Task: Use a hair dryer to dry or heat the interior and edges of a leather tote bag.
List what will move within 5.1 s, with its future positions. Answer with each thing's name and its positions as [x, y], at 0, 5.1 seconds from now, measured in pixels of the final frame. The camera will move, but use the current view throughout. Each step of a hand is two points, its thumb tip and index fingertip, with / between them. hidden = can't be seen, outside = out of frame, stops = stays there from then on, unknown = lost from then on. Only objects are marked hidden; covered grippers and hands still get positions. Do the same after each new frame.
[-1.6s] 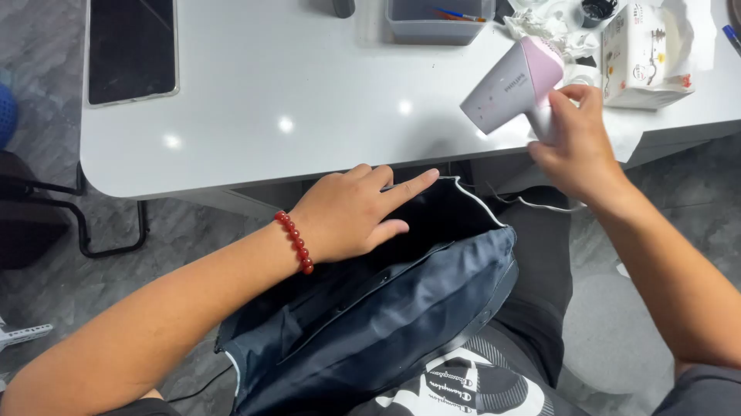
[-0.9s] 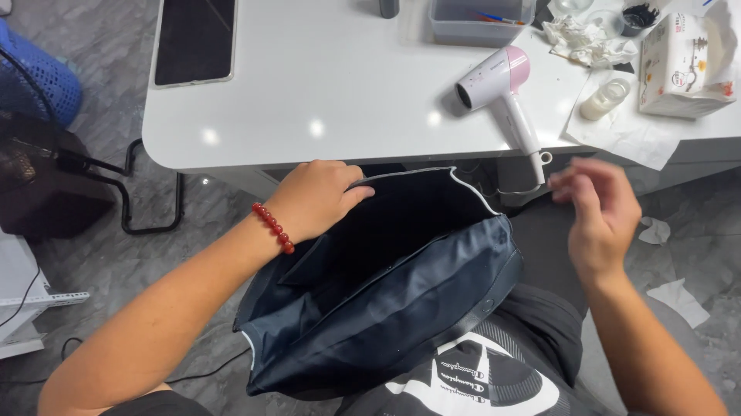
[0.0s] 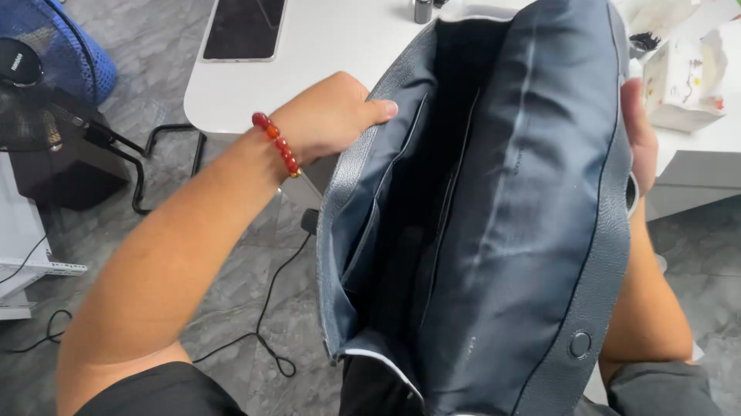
blue leather tote bag: [475, 214] [429, 186]
left hand: [392, 109]/[348, 137] [194, 96]/[252, 145]
right hand: [641, 86]/[582, 77] [698, 4]/outside

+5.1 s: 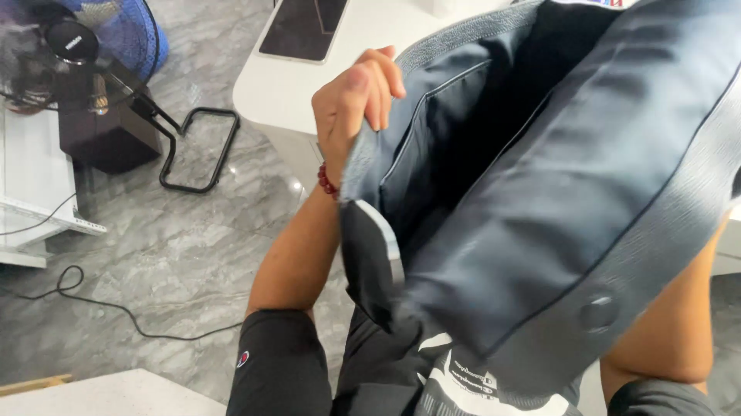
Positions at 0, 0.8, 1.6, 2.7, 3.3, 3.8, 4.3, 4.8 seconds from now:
blue leather tote bag: [533, 196] [461, 281] [463, 238] [465, 246] [462, 243] [460, 240] [472, 257] [462, 265]
left hand: [357, 72]/[374, 128] [456, 202]/[465, 165] [471, 203]/[483, 201] [487, 207]/[504, 200] [536, 200]/[512, 199] [532, 213]/[524, 206] [536, 232]/[534, 225] [531, 234]/[542, 224]
right hand: outside/[725, 64] [532, 375]/[510, 337] [487, 282]/[499, 269] [484, 284]/[502, 270] [520, 274]/[532, 268] [531, 289]/[528, 262] [499, 264]/[495, 276] [486, 267]/[478, 275]

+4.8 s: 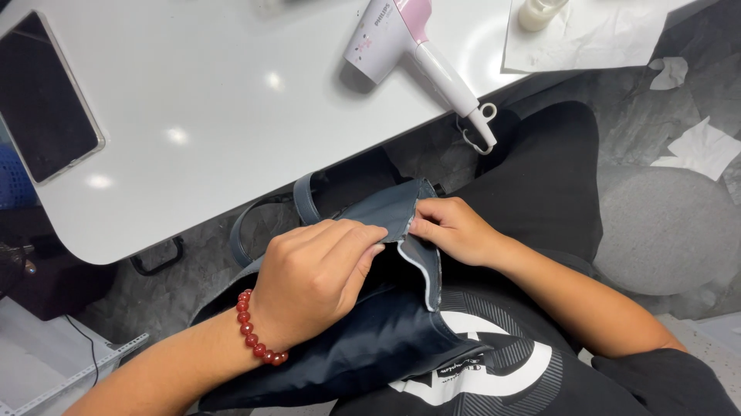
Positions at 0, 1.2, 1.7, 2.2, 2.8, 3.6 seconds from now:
pink and white hair dryer: [399, 35] [575, 110] [517, 157] [439, 222] [400, 334] [402, 259]
blue leather tote bag: [353, 306] [335, 315] [318, 336] [315, 349] [296, 355] [304, 350]
left hand: [375, 251]/[376, 234] [338, 251]/[348, 244] [339, 251]/[339, 244] [343, 248]/[342, 234] [365, 257]/[352, 237] [355, 247]/[339, 243]
right hand: [410, 226]/[413, 235] [567, 162]/[617, 119] unknown

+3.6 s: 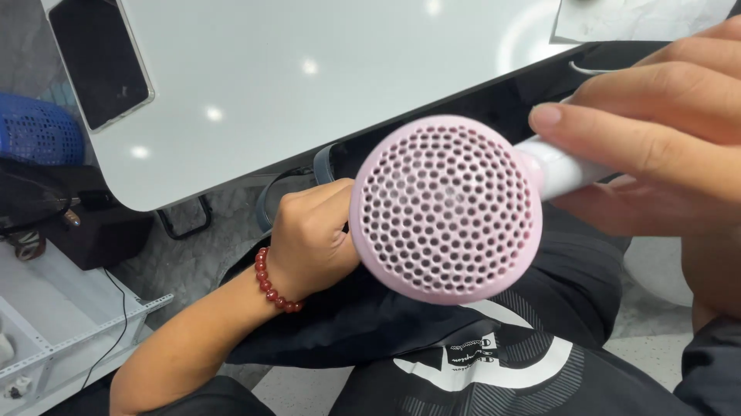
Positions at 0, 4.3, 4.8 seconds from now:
pink and white hair dryer: [452, 208] [573, 153] [554, 165]
blue leather tote bag: [336, 306] [355, 247] [357, 251]
left hand: [390, 210]/[374, 205] [378, 221]/[379, 215] [365, 189]/[366, 184]
right hand: [543, 180]/[547, 115] [557, 198]/[568, 179] unknown

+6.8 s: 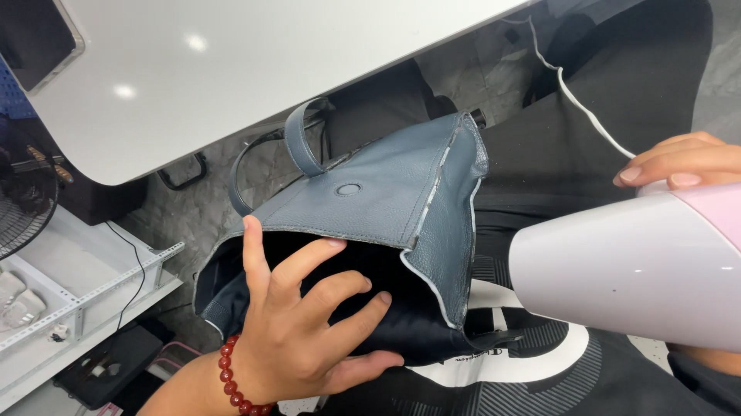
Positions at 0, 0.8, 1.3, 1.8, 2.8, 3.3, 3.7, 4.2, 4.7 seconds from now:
pink and white hair dryer: [643, 266] [565, 211] [495, 163] [429, 269] [431, 222] [469, 163] [498, 187] [527, 285] [520, 329]
blue leather tote bag: [365, 237] [353, 262] [364, 302] [376, 334] [374, 320] [374, 324] [369, 338] [352, 343] [346, 342]
left hand: [400, 362]/[382, 306] [402, 358]/[381, 304] [398, 366]/[379, 307] [399, 367]/[380, 295] [377, 337]/[352, 299] [370, 261]/[361, 257] [408, 231]/[388, 224] [408, 226]/[387, 231] [399, 228]/[382, 226]

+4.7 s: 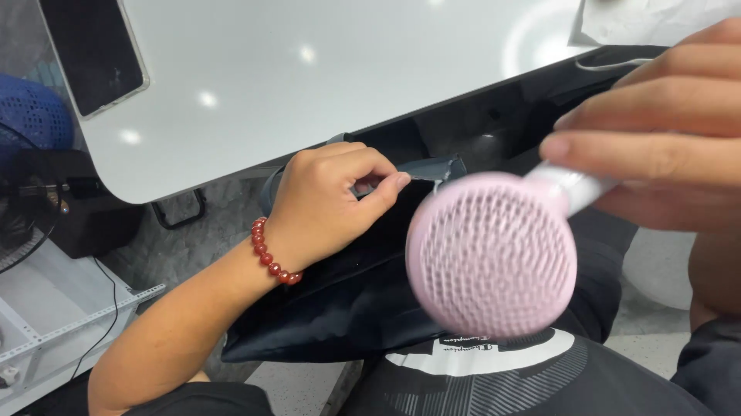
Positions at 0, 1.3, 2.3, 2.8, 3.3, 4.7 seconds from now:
pink and white hair dryer: [496, 254] [518, 180] [487, 177] [525, 227] [557, 250] [571, 226]
blue leather tote bag: [353, 277] [382, 251] [376, 268] [384, 257] [390, 242] [389, 229]
left hand: [402, 180]/[388, 183] [346, 178]/[362, 182] [396, 188]/[397, 183] [389, 182]/[387, 180] [395, 182]/[393, 179] [380, 210]/[371, 199]
right hand: [566, 188]/[562, 121] [562, 180]/[582, 123] [533, 162]/[550, 112] [543, 191]/[569, 149] [560, 210]/[580, 171] [554, 202]/[554, 184]

